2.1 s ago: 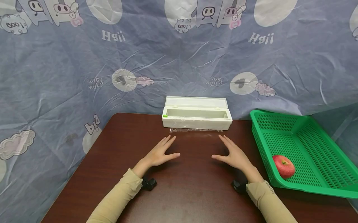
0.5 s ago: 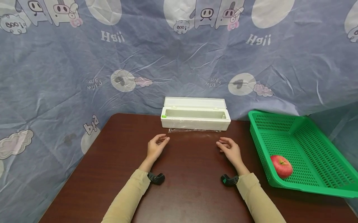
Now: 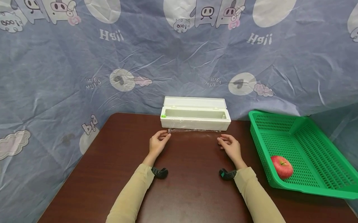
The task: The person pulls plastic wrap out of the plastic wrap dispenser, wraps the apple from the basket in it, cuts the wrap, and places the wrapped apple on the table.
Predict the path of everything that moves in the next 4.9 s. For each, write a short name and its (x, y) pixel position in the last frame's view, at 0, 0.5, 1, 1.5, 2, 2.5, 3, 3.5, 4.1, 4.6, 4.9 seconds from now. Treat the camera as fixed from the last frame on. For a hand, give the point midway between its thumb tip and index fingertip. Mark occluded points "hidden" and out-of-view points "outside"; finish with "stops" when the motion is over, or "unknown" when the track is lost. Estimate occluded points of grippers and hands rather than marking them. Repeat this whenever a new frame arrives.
right hand: (224, 137) (225, 134) (226, 130) (225, 129) (223, 130) (224, 132) (225, 133) (226, 134) (227, 136) stops

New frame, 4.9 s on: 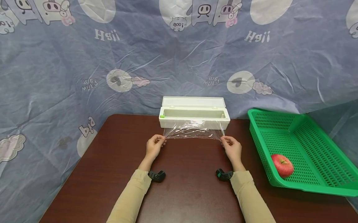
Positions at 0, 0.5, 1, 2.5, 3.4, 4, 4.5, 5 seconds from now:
clear plastic wrap sheet: (194, 129) (194, 130) (194, 131) (194, 133) (194, 135) stops
left hand: (168, 138) (168, 140) (168, 141) (166, 145) (165, 148) (165, 150) stops
right hand: (226, 138) (226, 139) (226, 141) (227, 145) (227, 148) (228, 150) (228, 151) (228, 153)

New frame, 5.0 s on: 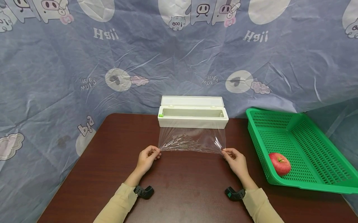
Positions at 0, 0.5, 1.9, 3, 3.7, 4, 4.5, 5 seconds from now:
left hand: (163, 151) (163, 152) (162, 155) (161, 158) (161, 160) (161, 161) stops
right hand: (227, 152) (227, 153) (227, 156) (228, 160) (230, 162) (230, 163) stops

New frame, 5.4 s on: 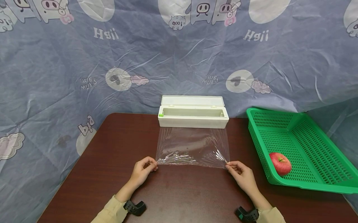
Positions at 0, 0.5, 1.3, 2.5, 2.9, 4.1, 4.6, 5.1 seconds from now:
left hand: (160, 164) (160, 166) (159, 168) (158, 170) (157, 170) (156, 173) stops
right hand: (231, 166) (231, 167) (232, 170) (235, 172) (235, 171) (239, 173) stops

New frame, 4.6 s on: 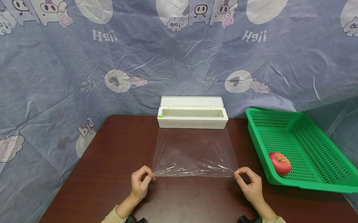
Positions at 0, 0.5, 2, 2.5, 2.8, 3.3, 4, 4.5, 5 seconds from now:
left hand: (155, 176) (157, 176) (163, 171) (164, 168) stops
right hand: (239, 174) (238, 173) (234, 171) (232, 169) (233, 167) (234, 167) (234, 167) (233, 166) (236, 162)

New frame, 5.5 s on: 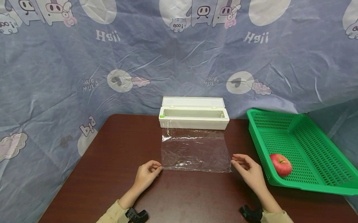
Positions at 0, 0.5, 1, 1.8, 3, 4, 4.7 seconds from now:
right hand: (238, 159) (246, 153) (260, 149) (284, 148) (287, 152) (285, 157) (285, 160)

